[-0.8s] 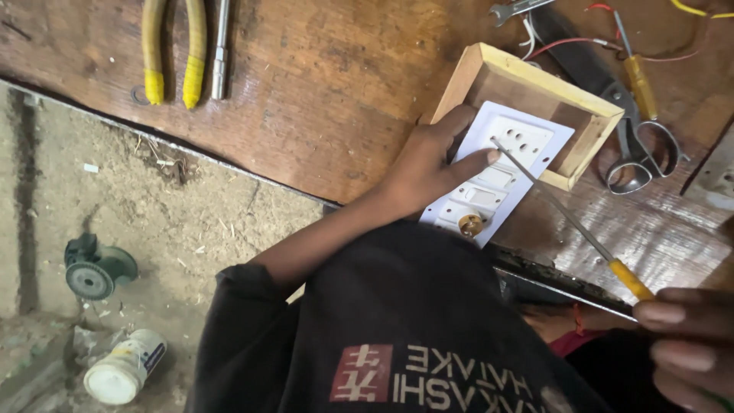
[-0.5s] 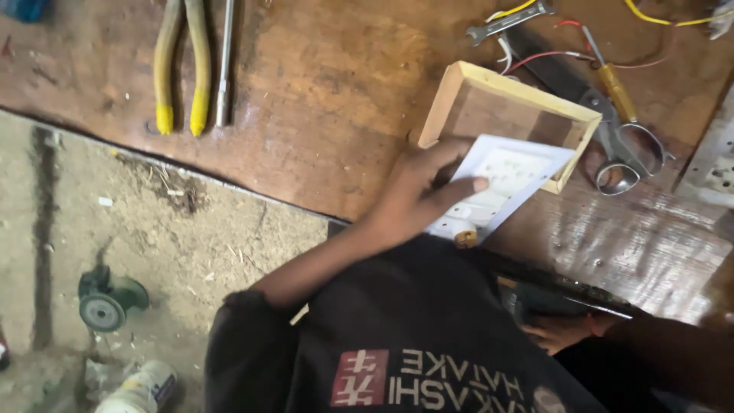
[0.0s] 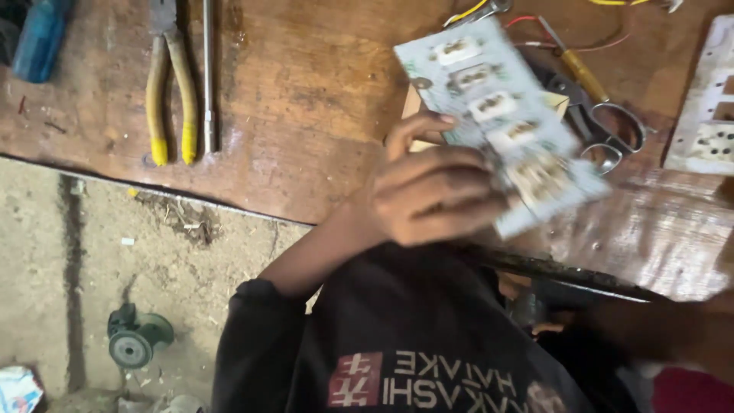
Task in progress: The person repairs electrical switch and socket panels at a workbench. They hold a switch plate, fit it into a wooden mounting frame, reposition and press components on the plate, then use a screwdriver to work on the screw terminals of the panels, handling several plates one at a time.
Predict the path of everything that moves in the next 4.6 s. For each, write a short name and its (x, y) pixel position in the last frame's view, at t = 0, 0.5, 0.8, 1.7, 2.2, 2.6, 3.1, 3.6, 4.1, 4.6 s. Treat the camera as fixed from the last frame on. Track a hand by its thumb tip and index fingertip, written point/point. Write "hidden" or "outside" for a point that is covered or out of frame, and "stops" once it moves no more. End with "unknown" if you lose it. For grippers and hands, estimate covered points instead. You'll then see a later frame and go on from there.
white switch and socket plate: (500, 124) (457, 129) (443, 118) (443, 119) (436, 134) (438, 129) (428, 121) (429, 132) (442, 148) (447, 153)
green-handled screwdriver: hidden (517, 211) (491, 196) (481, 209) (508, 209) (488, 211) (474, 204) (507, 207) (530, 210) (521, 199)
left hand: (509, 204)/(506, 206) (463, 195)/(460, 193) (451, 190)/(459, 190) (450, 199)/(453, 201) (450, 205)/(459, 203) (450, 199)/(460, 203) (441, 196)/(445, 193) (445, 201)/(454, 197) (464, 203)/(466, 199) (455, 213)/(463, 204)

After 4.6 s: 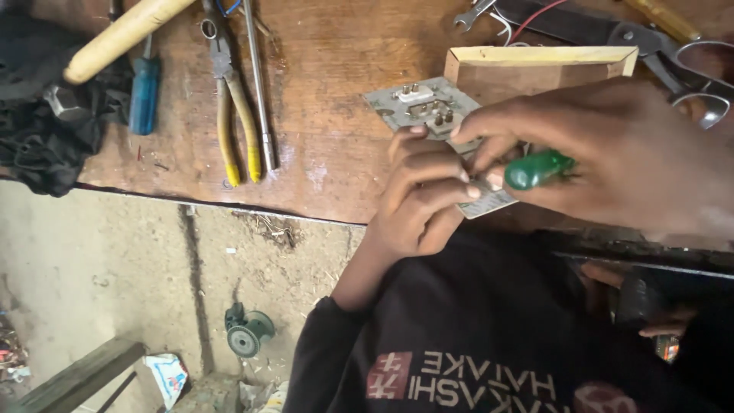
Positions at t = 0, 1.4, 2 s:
white switch and socket plate: (447, 138) (464, 125) (457, 81)
green-handled screwdriver: (537, 170) (591, 151) (596, 84)
left hand: (467, 195)/(468, 185) (531, 213)/(556, 209) (519, 182)/(547, 172)
right hand: (505, 179)/(473, 126) (591, 171)/(516, 144) (574, 107)/(533, 92)

